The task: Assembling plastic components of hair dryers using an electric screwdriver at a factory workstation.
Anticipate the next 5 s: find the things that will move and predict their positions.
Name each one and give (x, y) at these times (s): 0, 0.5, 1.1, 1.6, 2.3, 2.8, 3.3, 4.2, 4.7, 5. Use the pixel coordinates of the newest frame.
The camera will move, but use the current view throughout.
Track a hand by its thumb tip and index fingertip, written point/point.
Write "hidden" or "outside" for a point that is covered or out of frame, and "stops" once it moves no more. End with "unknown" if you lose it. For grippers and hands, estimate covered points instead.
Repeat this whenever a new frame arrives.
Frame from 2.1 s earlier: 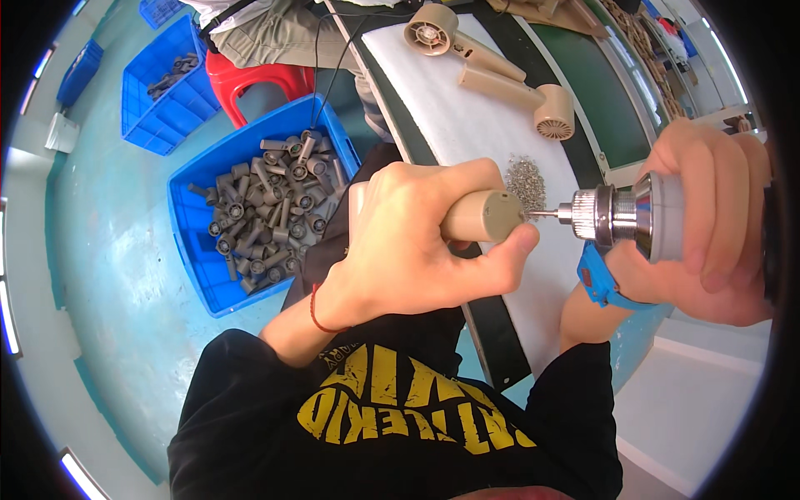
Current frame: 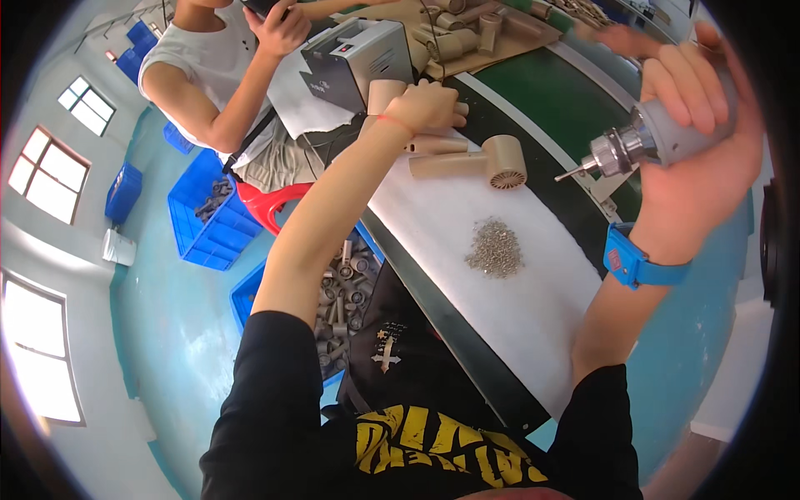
grey electric screwdriver: (675, 125) (492, 107) (467, 129) (473, 128) (467, 111) (507, 142) (533, 155) (585, 196) (585, 195) (571, 205)
beige plastic hair dryer body: (415, 145) (405, 127) (359, 296) (400, 298) (399, 299) (386, 278) (385, 279) (419, 269) stops
left hand: (459, 119)/(449, 107) (433, 134)/(429, 119) (393, 282)/(386, 273) (442, 280)/(439, 279) (440, 279)/(437, 276) (429, 249)/(436, 223) (438, 259)/(431, 248) (480, 260)/(471, 263) (492, 266)/(478, 267) (489, 267)/(476, 263)

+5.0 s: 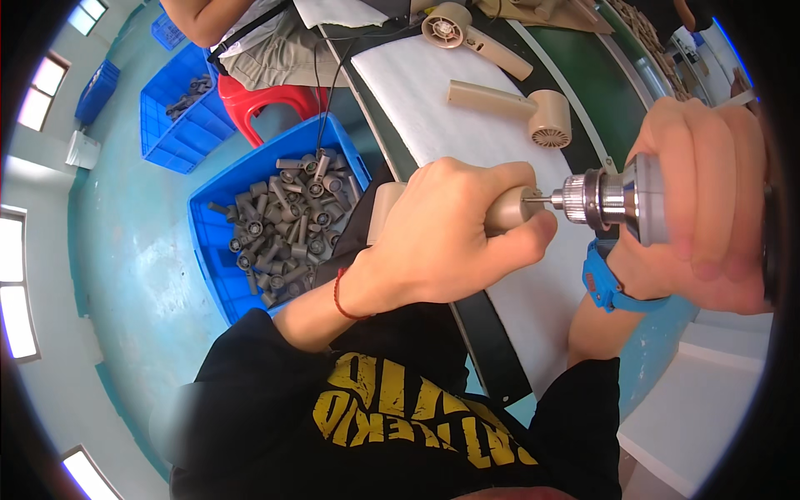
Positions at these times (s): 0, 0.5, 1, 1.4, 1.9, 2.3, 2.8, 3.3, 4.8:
grey electric screwdriver: (662, 199) (648, 191) (560, 65) (552, 65) (712, 139) hidden hidden (725, 237) (730, 205)
beige plastic hair dryer body: (452, 212) (445, 218) (386, 215) (384, 225) (486, 188) (512, 202) (504, 189) (485, 204) (482, 172)
left hand: (535, 228)/(513, 219) (530, 232)/(510, 222) (438, 194)/(423, 217) (428, 203)/(418, 221) (558, 209)/(565, 156) (595, 228)/(589, 212) (586, 223)/(580, 180) (561, 243)/(543, 210) (556, 215)/(537, 188)
right hand: (746, 210)/(735, 214) (751, 162)/(734, 167) (520, 36)/(516, 50) (514, 66)/(511, 78) unknown

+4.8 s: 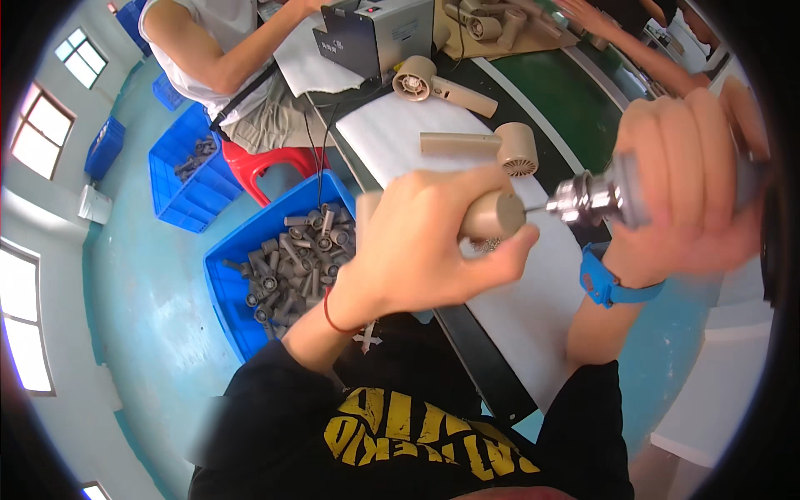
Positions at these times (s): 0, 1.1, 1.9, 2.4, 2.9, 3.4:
grey electric screwdriver: (656, 187) (582, 115) (516, 103) (531, 104) (540, 87) (590, 91)
beige plastic hair dryer body: (444, 215) (413, 122) stops
beige plastic hair dryer body: (488, 146) (422, 140) (413, 265) (414, 264) (420, 264) (423, 235)
left hand: (512, 240)/(493, 220) (422, 112)/(404, 84) (461, 278)/(450, 238) (467, 266)/(450, 249) (466, 264)/(455, 252) (481, 226)/(482, 189)

